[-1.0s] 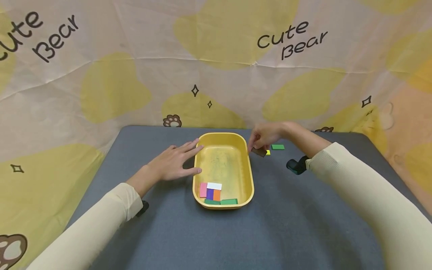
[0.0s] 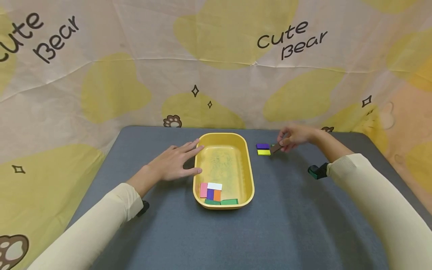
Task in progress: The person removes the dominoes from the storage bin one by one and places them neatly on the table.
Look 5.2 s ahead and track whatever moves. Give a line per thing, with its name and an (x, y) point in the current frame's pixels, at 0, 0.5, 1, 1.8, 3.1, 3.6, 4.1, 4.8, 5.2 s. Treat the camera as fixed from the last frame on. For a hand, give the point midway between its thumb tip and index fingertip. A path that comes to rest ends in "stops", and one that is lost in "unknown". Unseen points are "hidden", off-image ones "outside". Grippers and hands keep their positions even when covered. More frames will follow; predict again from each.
right hand: (277, 144) (281, 147) (282, 151) (282, 147) (228, 170) (223, 190) (221, 198) (223, 201) (222, 203)

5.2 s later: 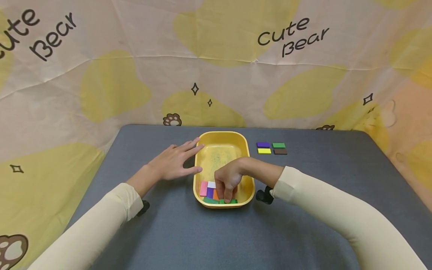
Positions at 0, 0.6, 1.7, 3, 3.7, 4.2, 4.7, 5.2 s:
light green domino: (229, 201) (229, 201) (242, 176) (260, 148) (266, 155) stops
right hand: (222, 202) (223, 204) (232, 174) (262, 147) (267, 155) (268, 158) stops

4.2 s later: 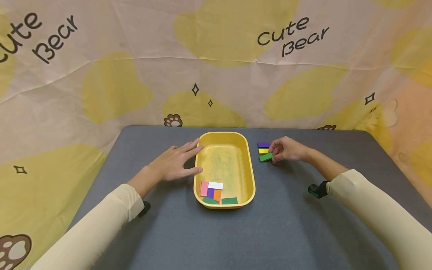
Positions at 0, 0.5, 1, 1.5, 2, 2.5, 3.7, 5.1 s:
right hand: (269, 158) (270, 158) (270, 159) (271, 159) (269, 149) (242, 148) (223, 184) (224, 202)

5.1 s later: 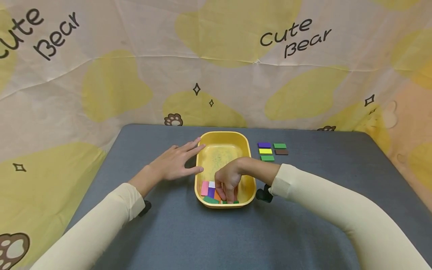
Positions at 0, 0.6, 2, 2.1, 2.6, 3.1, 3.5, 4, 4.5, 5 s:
dark green domino: (231, 202) (232, 199) (249, 155) (252, 153) (266, 146) (275, 146) (283, 150) (286, 153) (284, 155) (286, 157)
right hand: (225, 202) (226, 197) (242, 154) (245, 151) (262, 141) (277, 142) (285, 147) (288, 151) (287, 154) (288, 157)

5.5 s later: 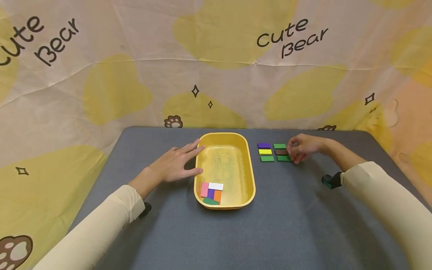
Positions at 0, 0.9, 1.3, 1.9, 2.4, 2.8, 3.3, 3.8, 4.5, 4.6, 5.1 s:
dark green domino: (211, 201) (211, 201) (211, 201) (211, 201) (211, 201) (211, 201) (211, 201) (211, 201) (211, 201) (211, 201) (222, 202)
white domino: (216, 186) (216, 186) (216, 186) (216, 186) (216, 186) (213, 186) (210, 186) (209, 186) (206, 188) (206, 188) (206, 193)
right hand: (287, 154) (244, 143) (230, 153) (221, 170) (216, 176) (211, 177) (212, 180) (209, 183) (201, 188) (201, 189) (204, 194)

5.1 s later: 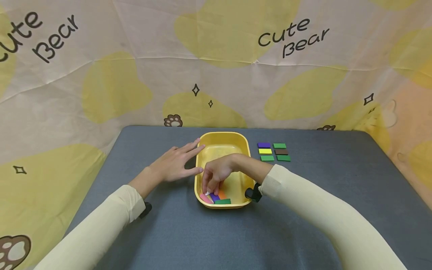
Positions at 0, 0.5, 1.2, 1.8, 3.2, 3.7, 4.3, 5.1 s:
dark green domino: (223, 202) (229, 200) (231, 203) hidden (246, 168) (259, 159) (269, 160) (270, 164)
right hand: (204, 194) (217, 197) (221, 203) (221, 206) (239, 164) (255, 155) (271, 158) (272, 163)

